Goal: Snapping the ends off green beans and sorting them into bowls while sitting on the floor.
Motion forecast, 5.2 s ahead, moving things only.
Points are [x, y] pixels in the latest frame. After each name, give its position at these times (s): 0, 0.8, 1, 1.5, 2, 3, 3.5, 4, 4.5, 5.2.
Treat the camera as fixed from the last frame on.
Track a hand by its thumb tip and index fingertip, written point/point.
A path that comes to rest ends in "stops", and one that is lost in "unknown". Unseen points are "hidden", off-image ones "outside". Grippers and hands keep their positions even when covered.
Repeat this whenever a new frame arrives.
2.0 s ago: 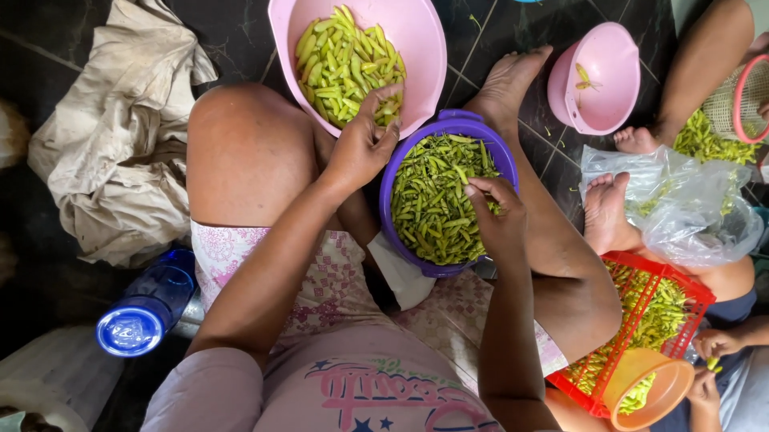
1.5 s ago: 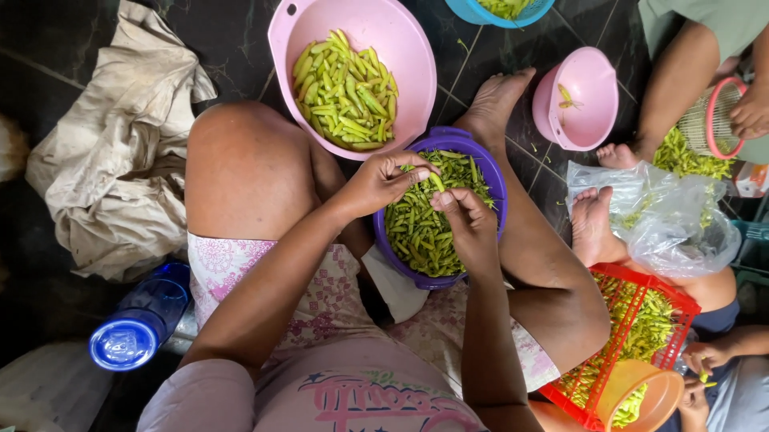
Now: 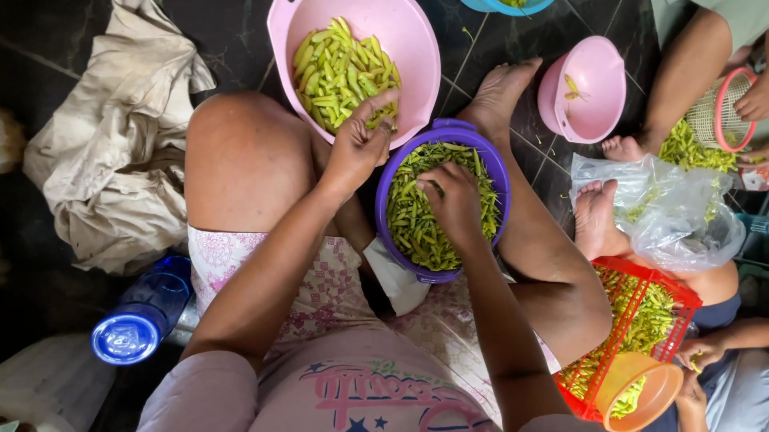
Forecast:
green bean: hidden [438, 170] [439, 173] [438, 190] [399, 141] hidden hidden hidden hidden hidden
green bean: hidden hidden hidden hidden hidden [437, 192] [435, 187] [435, 189] [427, 200] [408, 133]
left hand: [388, 123]/[396, 93] [433, 175]/[436, 168] [433, 179]/[436, 172] [432, 189]/[438, 184] [392, 153]/[392, 142] [405, 160]/[393, 167] [438, 180]/[445, 177] [434, 177]/[442, 184] [433, 182]/[439, 195] [402, 124]/[415, 128]
right hand: [420, 180]/[420, 179] [453, 175]/[453, 170] [456, 178]/[453, 172] [459, 192]/[451, 192] [477, 194]/[475, 184] [438, 202]/[444, 197] [437, 195]/[439, 188] [442, 198]/[440, 193] [439, 207]/[434, 203] [476, 198]/[468, 186]

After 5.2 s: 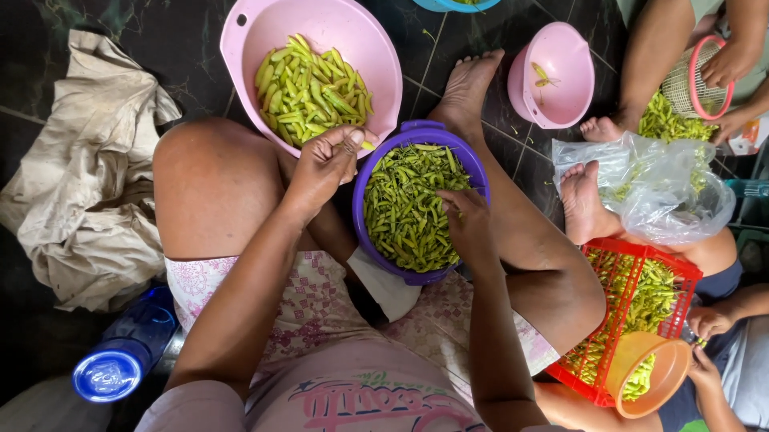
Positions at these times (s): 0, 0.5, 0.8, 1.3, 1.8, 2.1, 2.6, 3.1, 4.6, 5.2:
green bean: hidden hidden [454, 224] [424, 202] [402, 173] [395, 168] [367, 141] [361, 136] hidden hidden
green bean: hidden hidden hidden hidden hidden hidden hidden [416, 198] [400, 162] [401, 172]
left hand: [359, 136]/[374, 139] [344, 130]/[350, 105] [337, 131]/[342, 104] [382, 163]/[387, 128] [390, 177]/[401, 168] [388, 173]/[395, 166] [363, 146]/[372, 138] [354, 142]/[366, 130] [399, 171]/[405, 162] [396, 171]/[406, 170]
right hand: [447, 200]/[438, 189] [449, 219]/[451, 216] [464, 214]/[466, 208] [432, 197]/[424, 179] [404, 188]/[402, 177] [403, 186]/[399, 186] [432, 176]/[428, 160] [419, 204]/[417, 196] [411, 176]/[410, 172] [432, 172]/[425, 170]

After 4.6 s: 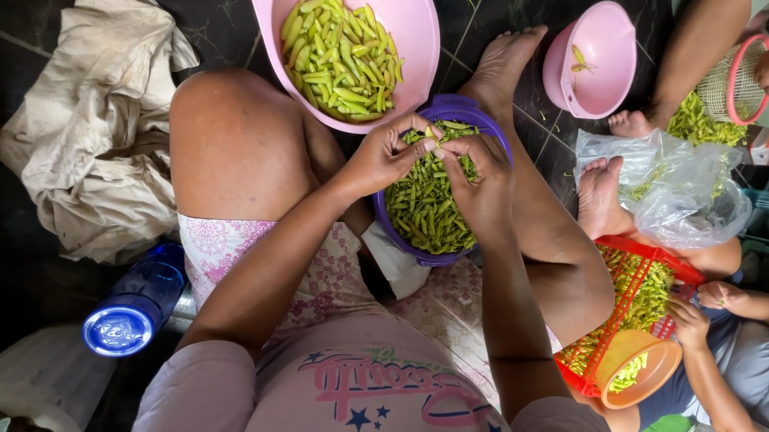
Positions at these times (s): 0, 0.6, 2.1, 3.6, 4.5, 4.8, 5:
green bean: [434, 133] [434, 144] [412, 128] hidden hidden hidden hidden
green bean: hidden hidden [464, 178] [420, 140] [418, 136] [416, 130] [409, 119]
left hand: [431, 143]/[438, 134] [429, 143]/[439, 143] [410, 137]/[418, 132] [416, 145]/[418, 145] [411, 140]/[414, 140] [412, 132]/[417, 133] [406, 125]/[409, 127]
right hand: [443, 150]/[444, 146] [466, 148]/[458, 145] [469, 187]/[469, 179] [431, 178]/[426, 176] [488, 160]/[485, 151] [496, 170]/[495, 158] [501, 168]/[494, 156]

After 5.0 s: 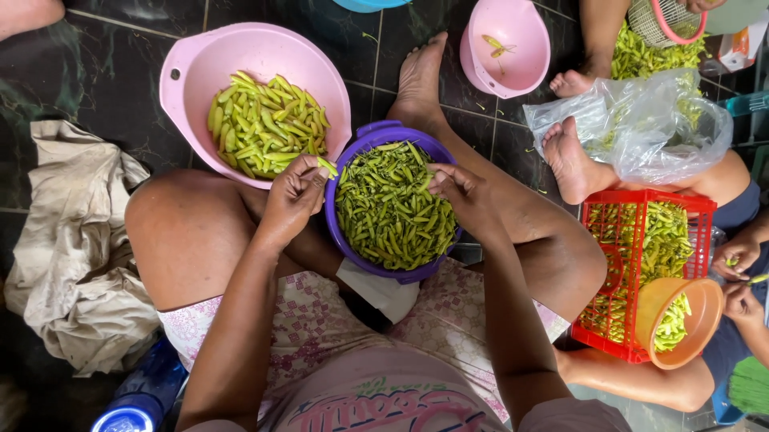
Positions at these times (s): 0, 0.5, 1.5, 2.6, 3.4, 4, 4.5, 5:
green bean: [327, 166] [325, 164] [343, 191] hidden hidden hidden hidden hidden
left hand: [326, 172]/[330, 172] [323, 169]/[329, 170] [353, 197]/[361, 183] [331, 178]/[323, 136] [352, 196]/[366, 170] [355, 208]/[361, 202] [350, 203]/[358, 197] [330, 179]/[324, 141]
right hand: [438, 176]/[430, 167] [424, 179]/[425, 167] [351, 180]/[340, 173] [427, 192]/[425, 180] [384, 185]/[380, 177] [375, 198]/[371, 204] [418, 160]/[422, 155] [415, 185]/[415, 172]

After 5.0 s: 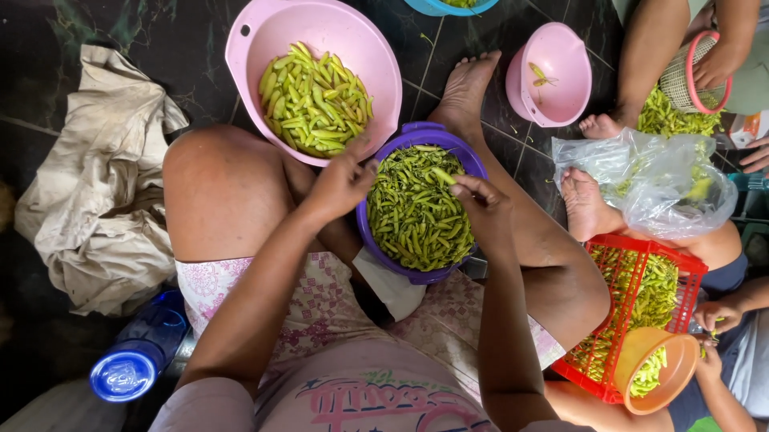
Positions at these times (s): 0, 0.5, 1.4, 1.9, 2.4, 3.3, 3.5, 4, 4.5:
green bean: [443, 176] [395, 182] [383, 165] hidden hidden hidden hidden hidden hidden
left hand: [378, 166]/[380, 129] [399, 183]/[404, 182] [380, 161]/[384, 163] [355, 141]/[343, 102] [376, 164]/[367, 128] [366, 162]/[375, 145] [366, 163]/[377, 150] [365, 170]/[379, 159] [365, 170]/[374, 154]
right hand: [452, 189]/[455, 177] [410, 196]/[409, 190] [430, 167]/[420, 163] [436, 155]/[433, 151] [423, 195]/[418, 183] [420, 208]/[414, 203] [427, 226]/[414, 210] [415, 226]/[445, 190] [409, 212]/[403, 186]

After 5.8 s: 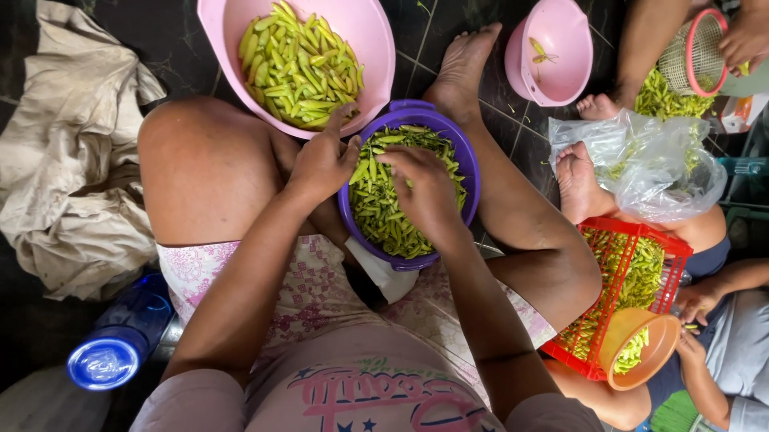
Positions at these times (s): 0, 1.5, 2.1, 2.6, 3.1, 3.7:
green bean: hidden [372, 134] [380, 147] [379, 148] [371, 121] hidden
left hand: [351, 141]/[349, 108] [379, 146]/[386, 140] [387, 158]/[399, 159] [383, 154]/[398, 160] [371, 136]/[378, 102] [343, 132]/[338, 70]
right hand: [395, 170]/[376, 152] [381, 161]/[375, 161] [381, 197]/[374, 195] [430, 159]/[422, 135] [388, 135]/[376, 109] [395, 164]/[395, 155]

